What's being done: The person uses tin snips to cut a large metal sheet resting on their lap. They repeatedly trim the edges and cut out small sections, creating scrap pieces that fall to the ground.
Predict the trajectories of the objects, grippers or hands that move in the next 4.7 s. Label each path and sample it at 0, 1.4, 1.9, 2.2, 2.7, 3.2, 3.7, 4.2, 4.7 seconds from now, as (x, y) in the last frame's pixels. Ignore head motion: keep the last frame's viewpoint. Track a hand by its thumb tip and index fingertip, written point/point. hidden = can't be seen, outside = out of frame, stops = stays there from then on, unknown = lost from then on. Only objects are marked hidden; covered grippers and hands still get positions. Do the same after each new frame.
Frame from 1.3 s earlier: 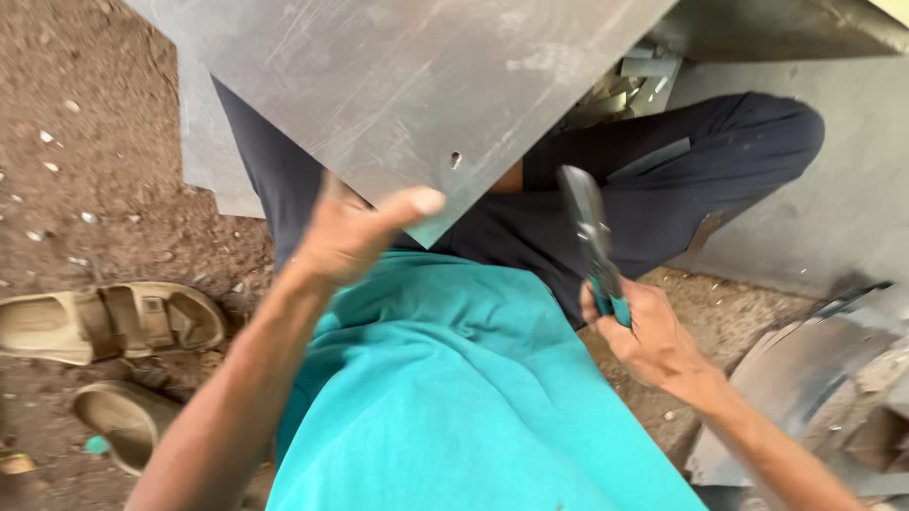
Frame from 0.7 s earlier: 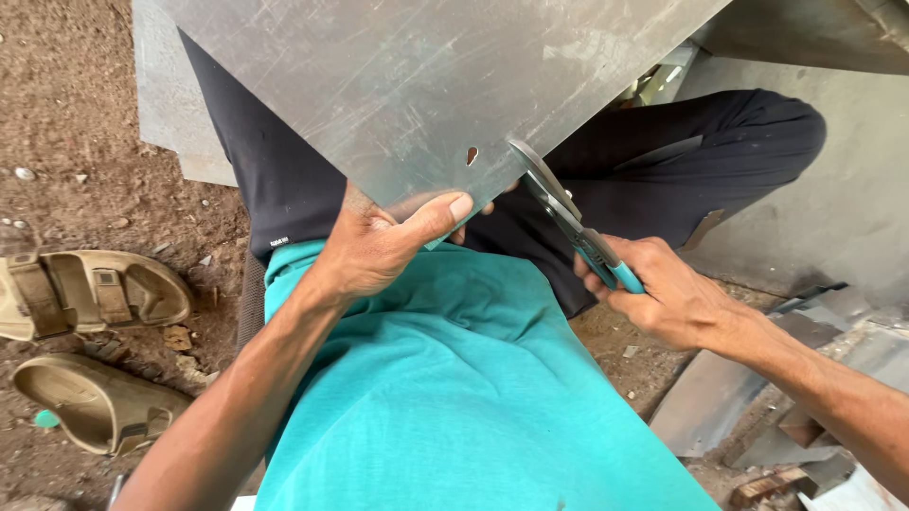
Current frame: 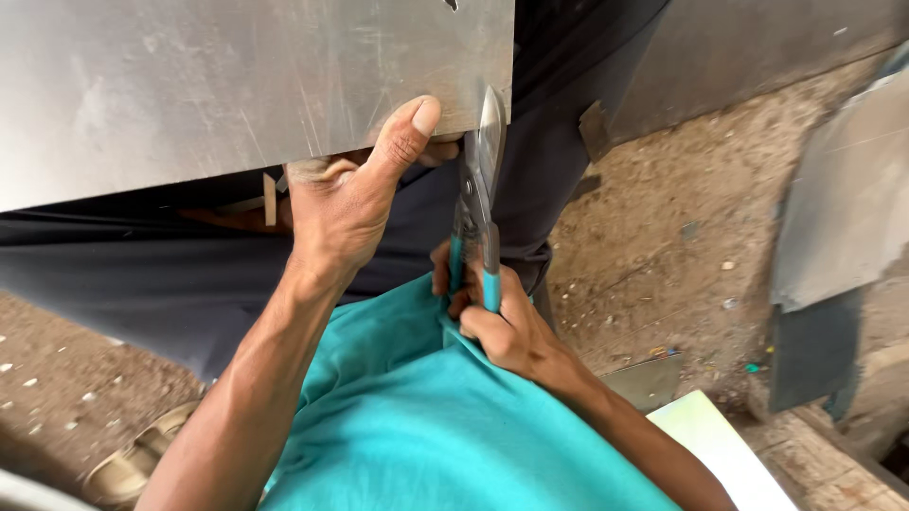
large metal sheet: (256, 85) (217, 42) (158, 46) (114, 40) outside outside (29, 136) (80, 132) (39, 150)
tin snips with teal handles: (480, 210) (468, 105) (538, 203) (536, 194) (483, 147) (486, 138) (490, 214) (371, 185) (347, 184)
left hand: (423, 122)/(428, 112) (416, 133)/(413, 120) (516, 37)/(510, 4) (432, 71)/(431, 47) (470, 58)/(467, 45) (476, 63)/(471, 47) (83, 224)/(82, 230) (165, 253)/(102, 200) (152, 268)/(107, 212)
right hand: (472, 321)/(440, 272) (434, 202)/(432, 198) (515, 286)/(502, 272) (513, 272)/(502, 261) (436, 248)/(415, 208) (437, 240)/(422, 225) (536, 273)/(510, 243) (440, 236)/(410, 210) (416, 225)/(413, 214)

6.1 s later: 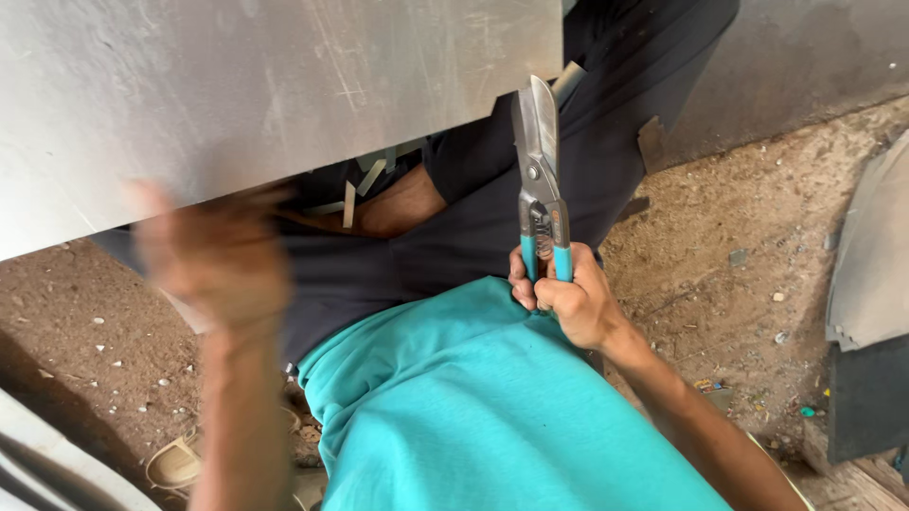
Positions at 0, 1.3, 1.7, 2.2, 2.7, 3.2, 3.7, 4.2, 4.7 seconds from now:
large metal sheet: (256, 92) (333, 62) (335, 56) (327, 61) (318, 69) (289, 67) (237, 33) outside outside
tin snips with teal handles: (540, 185) (621, 137) (610, 136) (590, 146) (613, 147) (524, 175) (579, 178) (562, 191) (572, 207)
left hand: (170, 181)/(210, 189) (522, 75)/(537, 74) (516, 78)/(516, 65) (498, 86)/(499, 78) (500, 91)/(499, 82) (491, 98)/(484, 80) (568, 58)/(551, 82) (515, 47)/(506, 25) (173, 196)/(227, 166)
right hand: (546, 291)/(522, 281) (674, 218)/(647, 200) (626, 230)/(609, 212) (595, 227)/(587, 225) (664, 211)/(661, 212) (516, 292)/(501, 257) (583, 270)/(580, 254) (552, 254)/(542, 249) (563, 274)/(550, 267)

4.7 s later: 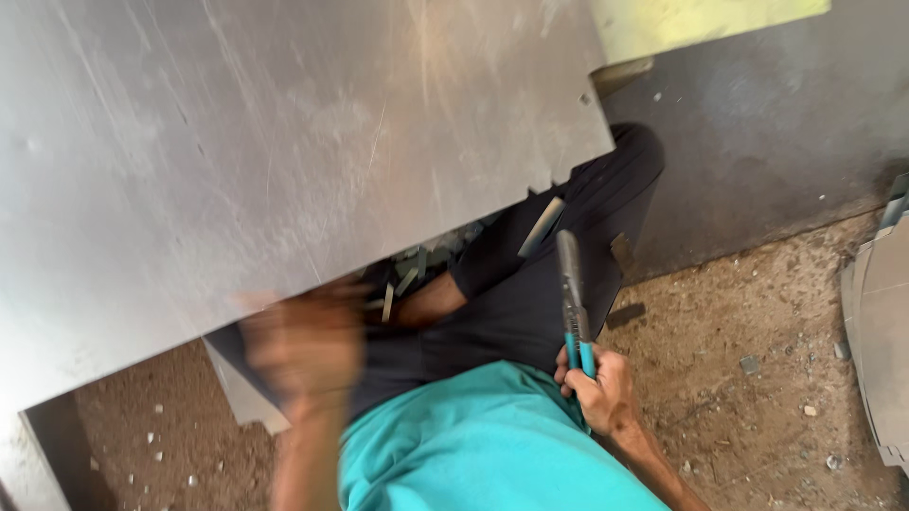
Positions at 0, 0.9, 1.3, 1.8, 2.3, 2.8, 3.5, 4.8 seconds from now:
large metal sheet: (284, 149) (312, 224) (295, 230) (283, 224) (284, 234) (248, 234) (172, 329) (219, 321)
tin snips with teal handles: (575, 312) (514, 243) (497, 232) (480, 236) (561, 245) (517, 247) (449, 297) (385, 294)
left hand: (280, 287)/(315, 270) (409, 241)/(429, 238) (432, 218)/(439, 213) (444, 210)/(446, 206) (483, 183)/(489, 202) (226, 386)/(216, 328) (260, 281)/(277, 258) (349, 275)/(356, 264)
right hand: (574, 372)/(563, 366) (578, 291)/(565, 284) (532, 316)/(513, 300) (503, 325)/(500, 310) (574, 331)/(562, 322) (550, 314)/(542, 308) (515, 338)/(506, 326) (437, 388)/(429, 365)

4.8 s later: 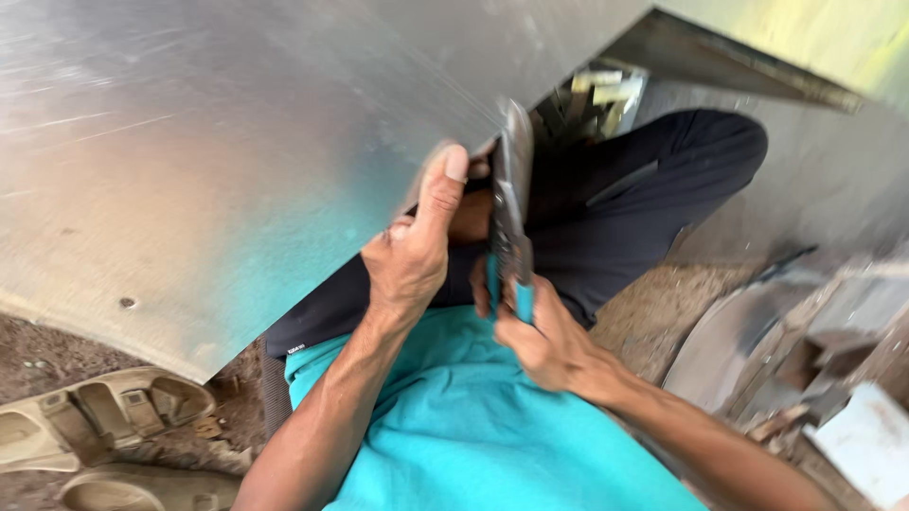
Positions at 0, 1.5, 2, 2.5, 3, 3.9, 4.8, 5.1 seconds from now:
large metal sheet: (241, 142) (415, 99) (437, 95) (428, 86) (437, 99) (458, 57) (556, 129) (547, 134)
tin snips with teal handles: (510, 220) (635, 356) (635, 356) (635, 356) (635, 356) (551, 320) (596, 300) (588, 297)
small rusty notched marking gauge: (682, 241) (708, 246) (685, 255) (658, 267) (650, 163) (607, 249) stops
left hand: (454, 167)/(453, 151) (482, 230)/(458, 227) (540, 208)/(524, 236) (536, 220)/(526, 238) (537, 222)/(525, 248) (422, 178)/(415, 158) (640, 249)/(629, 243) (632, 249)/(626, 241)
right hand: (502, 333)/(481, 298) (713, 247)/(714, 239) (642, 241)/(645, 241) (674, 282)/(674, 286) (666, 180)/(675, 178) (568, 356)/(594, 316) (577, 376)/(557, 341) (573, 368)/(555, 355)

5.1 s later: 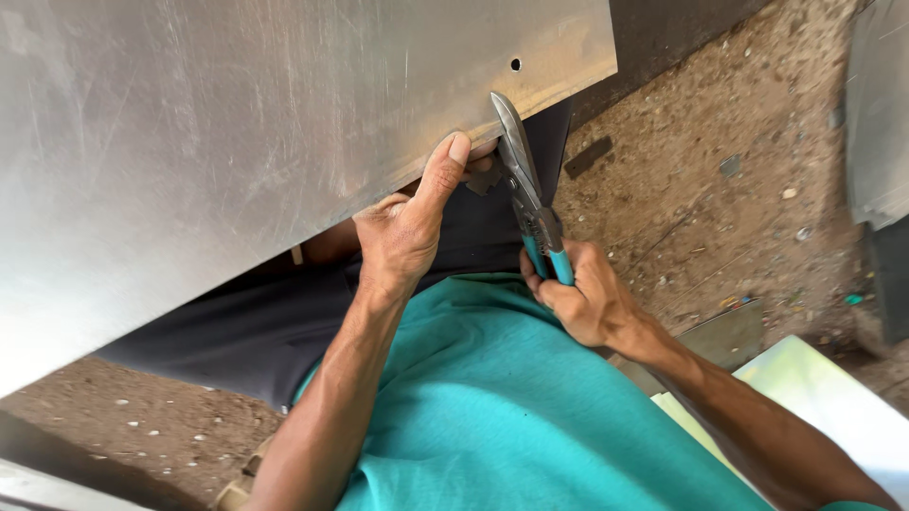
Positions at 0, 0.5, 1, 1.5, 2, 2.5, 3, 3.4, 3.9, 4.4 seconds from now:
large metal sheet: (241, 135) (184, 171) (137, 186) (123, 195) (151, 207) (132, 230) (81, 202) (1, 300) (84, 300) (212, 165)
tin snips with teal handles: (530, 196) (502, 231) (328, 286) (320, 280) (290, 293) (323, 269) (360, 229) (184, 314) (215, 261) (502, 205)
left hand: (458, 151)/(465, 137) (160, 336)/(154, 303) (212, 339)/(221, 326) (211, 342)/(225, 330) (256, 338)/(267, 329) (225, 343)/(193, 343) (179, 329)/(200, 307) (83, 436)/(58, 402) (77, 409)/(99, 396) (388, 163)/(391, 150)
right hand: (548, 289)/(533, 280) (551, 267)/(537, 264) (427, 309)/(396, 277) (413, 296)/(405, 288) (379, 307)/(376, 295) (417, 279)/(416, 269) (466, 228)/(440, 217) (311, 273)/(291, 261) (325, 203)/(328, 192) (515, 322)/(483, 274)

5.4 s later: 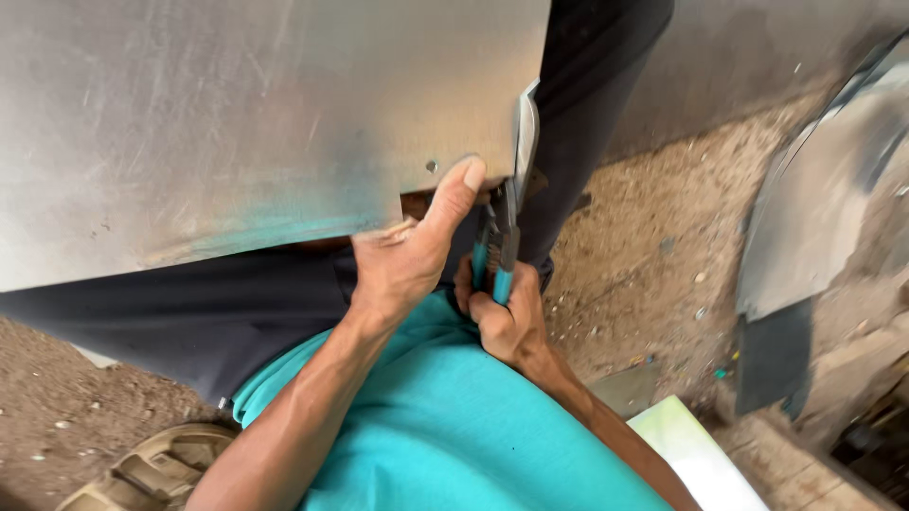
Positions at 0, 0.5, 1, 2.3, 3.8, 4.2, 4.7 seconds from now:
large metal sheet: (263, 121) (104, 200) (91, 196) outside outside (172, 13) (172, 13)
tin snips with teal handles: (508, 206) (419, 199) (470, 203) hidden (456, 292) stops
left hand: (466, 177)/(461, 168) (233, 268)/(213, 245) (273, 191)/(261, 187) unknown
right hand: (481, 295)/(468, 285) (478, 257)/(455, 238) (523, 267)/(524, 258) (10, 108)/outside (689, 89)/(662, 88) (521, 204)/(526, 189) (556, 129)/(570, 98)

